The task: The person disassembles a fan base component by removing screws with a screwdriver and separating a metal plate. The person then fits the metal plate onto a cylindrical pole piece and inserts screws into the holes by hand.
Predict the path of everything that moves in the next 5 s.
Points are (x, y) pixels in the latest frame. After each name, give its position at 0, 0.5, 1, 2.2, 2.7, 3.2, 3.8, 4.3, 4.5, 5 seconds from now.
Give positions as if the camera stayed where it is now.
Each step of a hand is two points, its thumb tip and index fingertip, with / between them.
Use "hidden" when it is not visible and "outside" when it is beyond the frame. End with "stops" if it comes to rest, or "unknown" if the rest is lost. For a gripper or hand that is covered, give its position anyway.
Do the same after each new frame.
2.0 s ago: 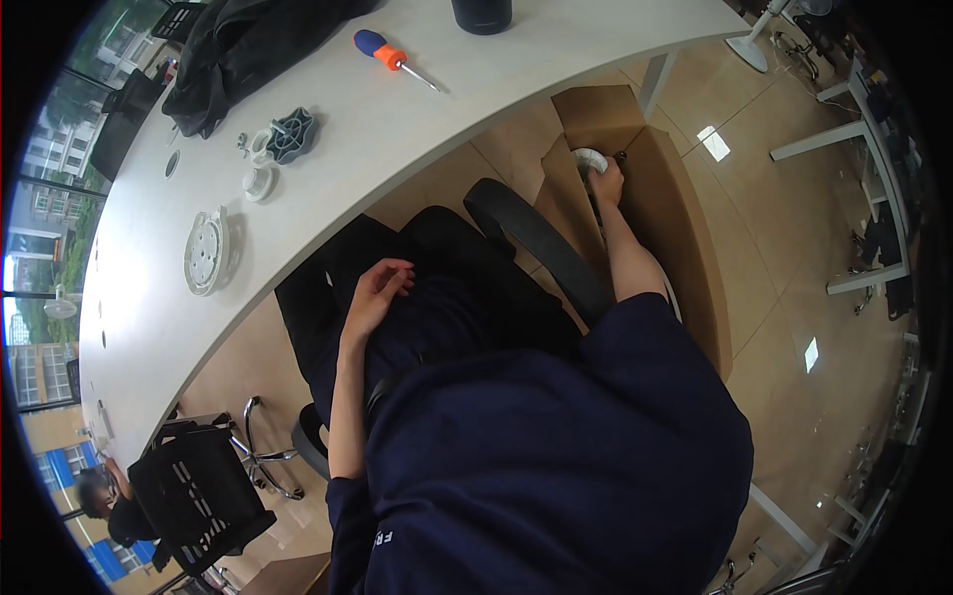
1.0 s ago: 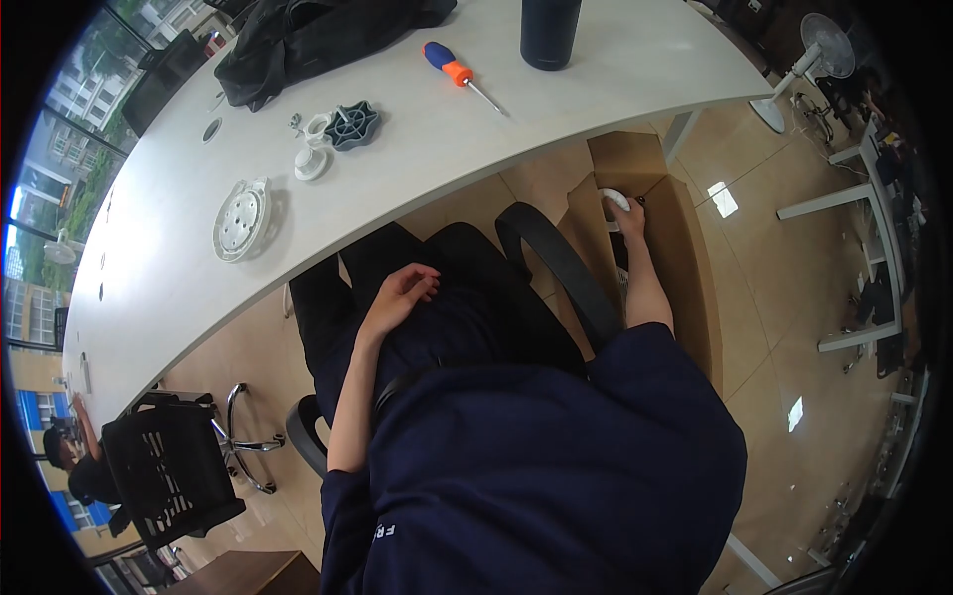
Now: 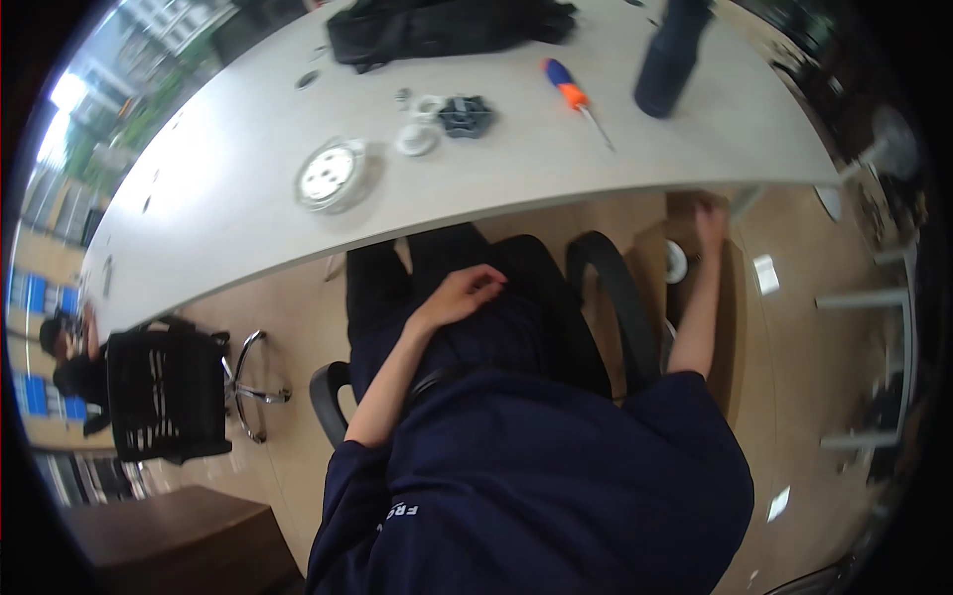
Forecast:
dark gray star-shaped knob: (465, 116) (465, 116) (461, 119) (341, 159) stops
white plastic ring nut: (427, 109) (427, 109) (427, 109) (427, 109) (430, 108) (419, 113) (414, 104) (407, 102) (401, 102) (392, 115)
small white round cap: (417, 140) (417, 140) hidden (276, 177) stops
left hand: (497, 286)/(503, 281) (390, 171)/(379, 144) (409, 160)/(389, 127) (265, 182)/(272, 169) (274, 177)/(268, 175) (290, 179)/(277, 175) (343, 197)/(305, 171) (346, 177)/(306, 170) (345, 178)/(309, 176) (343, 187)/(309, 185)
right hand: (696, 201)/(698, 199) (515, 252)/(512, 227) (443, 141)/(434, 98) (319, 177)/(301, 150) (443, 118)/(429, 92) (422, 124)/(420, 99) (400, 116)/(409, 100) (384, 117)/(396, 100) (382, 119)/(394, 102) (381, 130)/(389, 111)

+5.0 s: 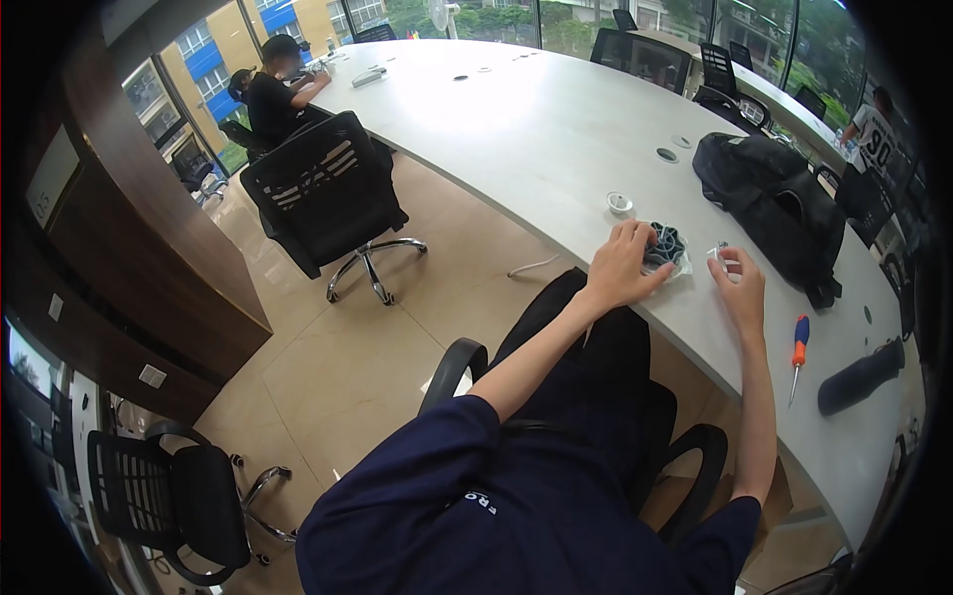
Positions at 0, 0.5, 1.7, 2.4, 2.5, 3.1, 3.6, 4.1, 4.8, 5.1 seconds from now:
white round perforated plate: (669, 262) (670, 269) (689, 290) (702, 285) (704, 287) (707, 290) (707, 290) (707, 290) (710, 297) (703, 297)
dark gray star-shaped knob: (664, 245) (666, 253) (685, 272) (681, 270) (683, 271) (689, 277) (689, 277) (689, 277) (686, 280) (681, 281)
white plastic ring nut: (724, 260) (721, 259) (713, 252) (691, 264) (693, 265) (691, 265) stops
small white round cap: (619, 204) (619, 204) (619, 204) (619, 204) (619, 204) (650, 237) (680, 273) (732, 256) (712, 270) (710, 270)
left hand: (668, 267)/(650, 239) (672, 274)/(652, 246) (686, 294)/(687, 253) (685, 294)/(668, 232) (686, 296)/(670, 232) (628, 225)/(630, 202) (694, 272)/(684, 254) (691, 268)/(677, 252) (689, 294)/(683, 254) (684, 291)/(679, 254)
right hand: (713, 262)/(723, 255) (711, 262)/(720, 256) (713, 259)/(715, 258) (685, 277)/(696, 251) (683, 279)/(697, 247) (689, 274)/(707, 244) (685, 294)/(703, 258) (718, 271)/(733, 244) (719, 263)/(713, 259) (711, 269)/(708, 262)

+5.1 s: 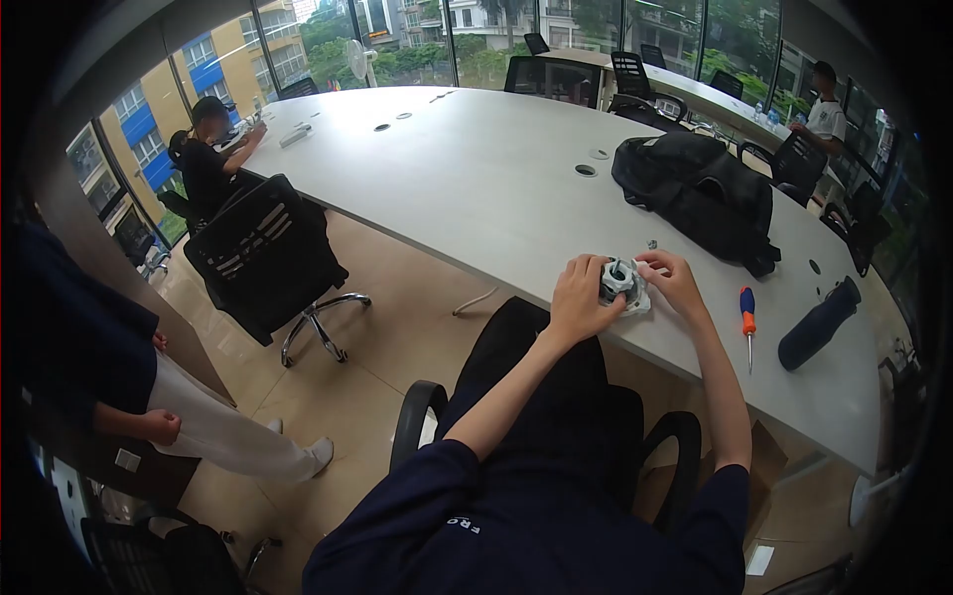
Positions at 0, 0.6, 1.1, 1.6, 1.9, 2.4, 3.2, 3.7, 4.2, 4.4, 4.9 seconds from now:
white round perforated plate: (628, 297) (620, 307) (623, 309) (623, 308) (624, 307) (625, 302) (708, 361) (788, 457) (767, 506) (749, 504) (726, 495)
dark gray star-shaped knob: (610, 287) (608, 291) (608, 293) (608, 293) (609, 293) (610, 291) (701, 348) (793, 441) (776, 493) (759, 496) (732, 484)
white plastic ring nut: (618, 275) (617, 276) (617, 278) (617, 278) (617, 278) (617, 277) (699, 343) (793, 442) (779, 490) (765, 493) (734, 480)
small white round cap: (642, 269) (641, 270) (643, 271) (643, 271) (641, 272) (639, 273) (723, 349) (806, 452) (781, 507) (760, 514) hidden
left hand: (619, 295)/(607, 262) (617, 298)/(604, 262) (617, 299)/(603, 262) (616, 299)/(603, 262) (617, 299)/(603, 262) (627, 321)/(599, 248) (690, 393)/(690, 306) (762, 485)/(795, 404) (747, 520)/(786, 464) (724, 502)/(752, 458) (699, 505)/(705, 492)
right hand: (642, 269)/(638, 263) (640, 273)/(637, 264) (643, 276)/(639, 264) (642, 277)/(636, 264) (641, 278)/(636, 264) (639, 288)/(635, 263) (733, 332)/(712, 321) (804, 442)/(798, 422) (776, 503)/(779, 487) (764, 507)/(768, 494) (735, 495)/(743, 488)

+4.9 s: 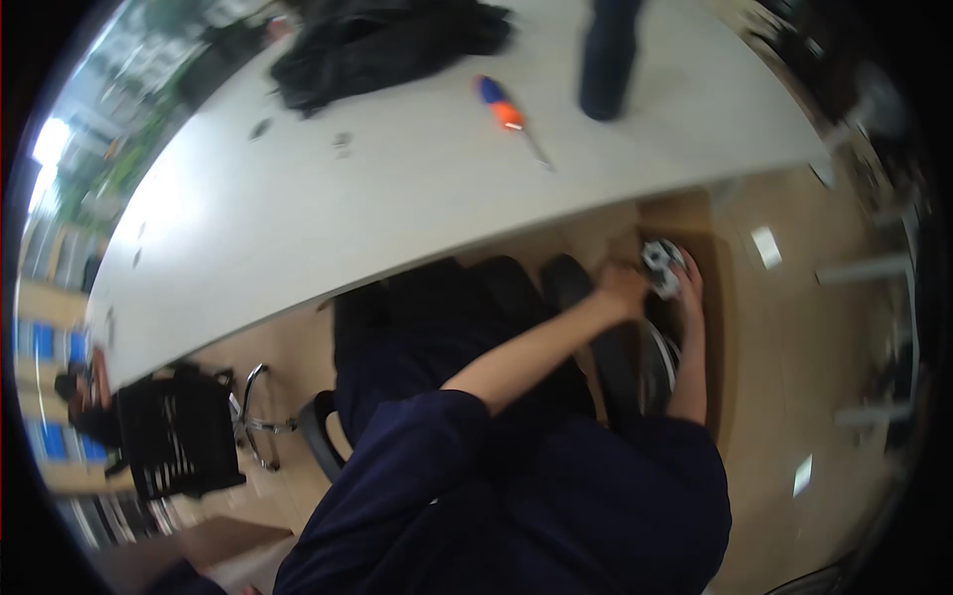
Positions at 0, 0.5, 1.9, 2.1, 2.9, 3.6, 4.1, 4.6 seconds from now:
white round fan grille: (664, 357) (664, 357) (664, 357) (664, 357) (664, 357) (664, 357) (679, 395) (682, 392)
left hand: (638, 311)/(633, 293) (625, 297)/(618, 281) (577, 328)/(584, 316) (484, 450)/(504, 446) (501, 566)/(527, 526) (642, 404)/(634, 395) (645, 420)/(640, 411) unknown
right hand: (674, 265)/(679, 250) (667, 247)/(668, 240) (578, 192)/(574, 175) (529, 187)/(530, 167) (573, 197)/(571, 184) (724, 296)/(723, 295) (658, 351)/(673, 352) (656, 354)/(660, 349)

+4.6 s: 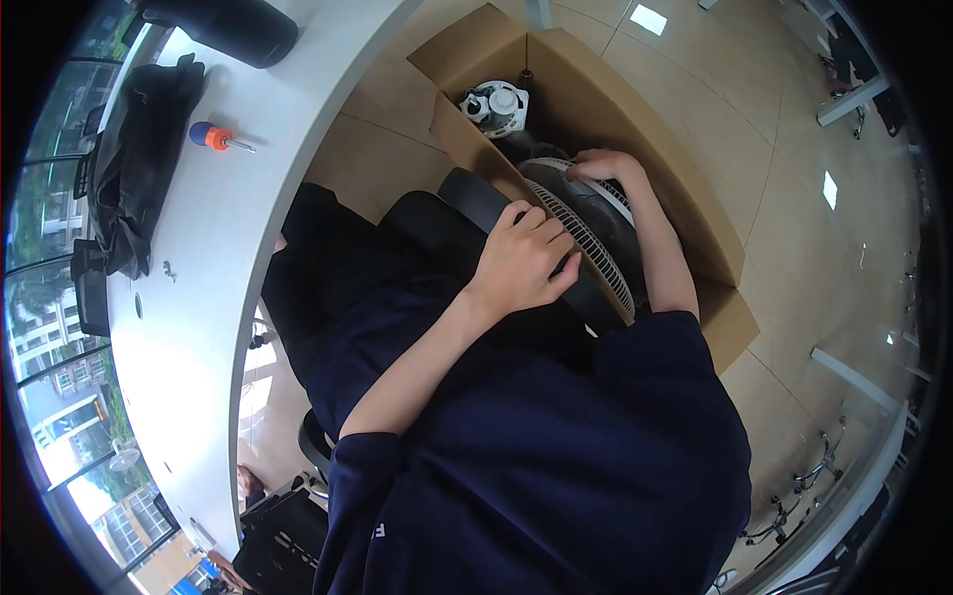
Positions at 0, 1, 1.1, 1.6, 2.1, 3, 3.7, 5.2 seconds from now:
white round fan grille: (614, 202) (635, 210) (635, 210) hidden hidden hidden hidden hidden
right hand: (569, 182)/(577, 173) (533, 123)/(542, 117) (540, 122)/(548, 118) (475, 104)/(472, 104) (342, 374)/(328, 372) (286, 330)/(296, 341) (290, 308)/(304, 328) (329, 359)/(348, 351)

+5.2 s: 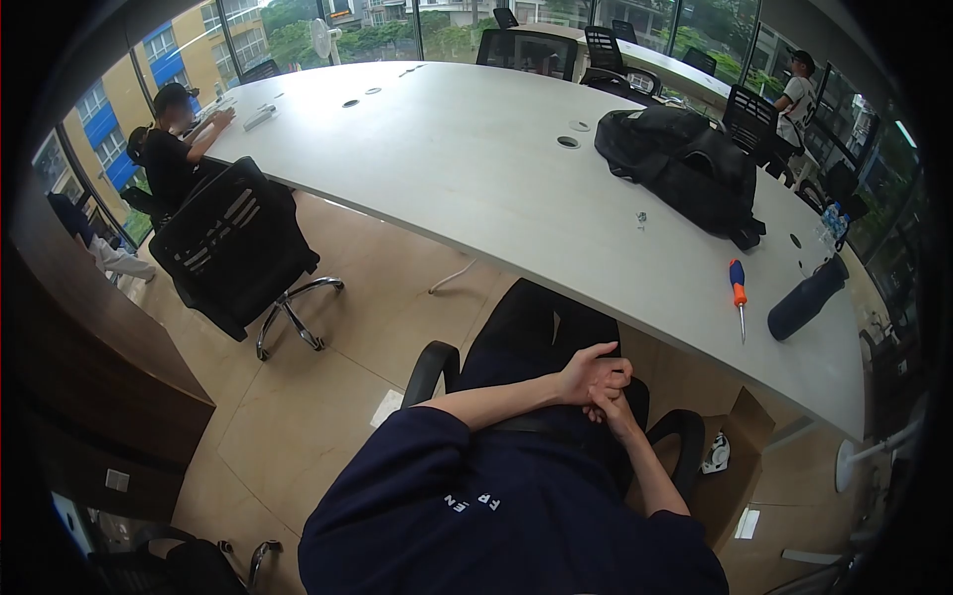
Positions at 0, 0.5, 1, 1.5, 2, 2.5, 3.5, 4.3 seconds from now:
left hand: (611, 339)/(623, 372) (619, 352)/(624, 386) (622, 355)/(621, 385) (618, 350)/(614, 384) (623, 363)/(618, 389) (632, 394)/(627, 410) (632, 481)/(642, 437) (608, 414)/(601, 428)
right hand: (592, 388)/(588, 398) (597, 380)/(590, 397) (602, 379)/(594, 387) (603, 383)/(596, 399) (601, 382)/(595, 391) (644, 368)/(627, 376) (686, 394)/(644, 406) (792, 421)/(770, 445)

